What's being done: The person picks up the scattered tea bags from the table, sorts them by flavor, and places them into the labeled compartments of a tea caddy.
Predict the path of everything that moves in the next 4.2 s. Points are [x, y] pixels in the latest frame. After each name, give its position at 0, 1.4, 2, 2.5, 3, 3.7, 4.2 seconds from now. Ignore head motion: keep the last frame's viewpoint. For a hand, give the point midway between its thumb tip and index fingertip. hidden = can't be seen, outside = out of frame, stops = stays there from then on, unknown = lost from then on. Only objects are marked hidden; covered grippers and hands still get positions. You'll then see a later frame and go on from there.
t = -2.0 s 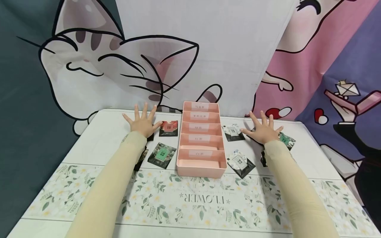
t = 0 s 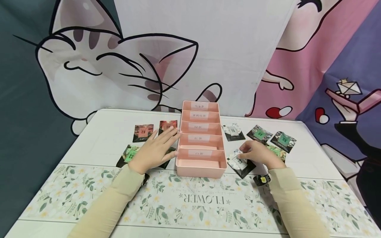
white and black tea bag: [240, 164] [238, 149] [240, 136] [239, 129] [222, 134] [205, 153] [201, 156]
right hand: [239, 155] [245, 139] [253, 130] [255, 124] [238, 130] [217, 145] [212, 151]

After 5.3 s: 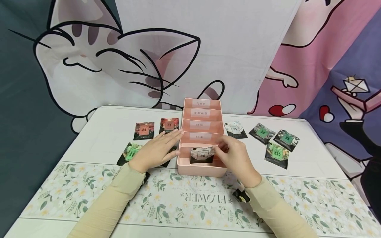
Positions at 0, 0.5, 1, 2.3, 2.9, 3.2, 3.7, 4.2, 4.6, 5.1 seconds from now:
right hand: [214, 146] [230, 132] [239, 127] [239, 129] [235, 129] [233, 129] [234, 128] [234, 128] [235, 124] [238, 123]

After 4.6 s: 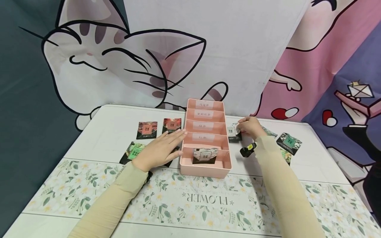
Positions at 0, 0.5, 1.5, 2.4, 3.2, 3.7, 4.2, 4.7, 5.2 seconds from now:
white and black tea bag: [234, 133] [234, 131] [243, 125] [229, 135] [208, 156] stops
right hand: [237, 126] [241, 124] [258, 120] [244, 128] [221, 150] [216, 156] [218, 154] [226, 145] [244, 133]

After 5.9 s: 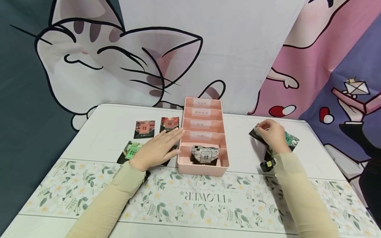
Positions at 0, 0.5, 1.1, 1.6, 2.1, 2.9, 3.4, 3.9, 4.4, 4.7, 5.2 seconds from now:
green and black tea bag: [257, 133] [257, 133] [262, 133] [261, 133] [258, 132] [254, 130] [248, 126] [243, 119] [232, 113] [222, 113] [214, 121]
right hand: [259, 127] [269, 126] [274, 128] [275, 131] [271, 129] [265, 125] [261, 120] [257, 115] [246, 110] [236, 109] [225, 114]

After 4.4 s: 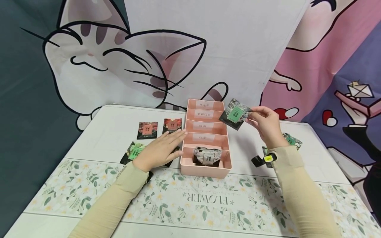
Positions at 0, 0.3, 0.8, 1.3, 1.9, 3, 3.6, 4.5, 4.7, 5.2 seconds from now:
green and black tea bag: [235, 114] [225, 115] [216, 122] [214, 127] stops
light green and yellow tea bag: [266, 155] [266, 155] [266, 155] [266, 155] [266, 155] [266, 155] [275, 157] [273, 156] [273, 155] [269, 148]
right hand: [249, 112] [239, 111] [228, 115] [226, 120] [236, 123] [279, 142] [284, 157] [280, 156] [279, 152] [276, 144]

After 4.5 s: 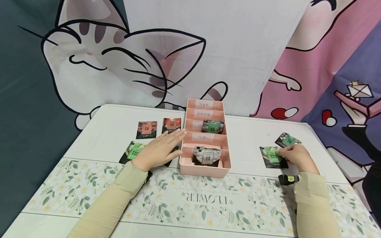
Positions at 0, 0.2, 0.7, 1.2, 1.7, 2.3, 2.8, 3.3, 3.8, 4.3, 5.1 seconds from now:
light green and yellow tea bag: [273, 156] [272, 155] [269, 148] [262, 143] [255, 135] [247, 120] [238, 108] [230, 101] [219, 96] [212, 99] hidden
right hand: [280, 155] [278, 152] [276, 143] [270, 139] [266, 135] [258, 121] [250, 108] [242, 100] [230, 93] [222, 96] [221, 101]

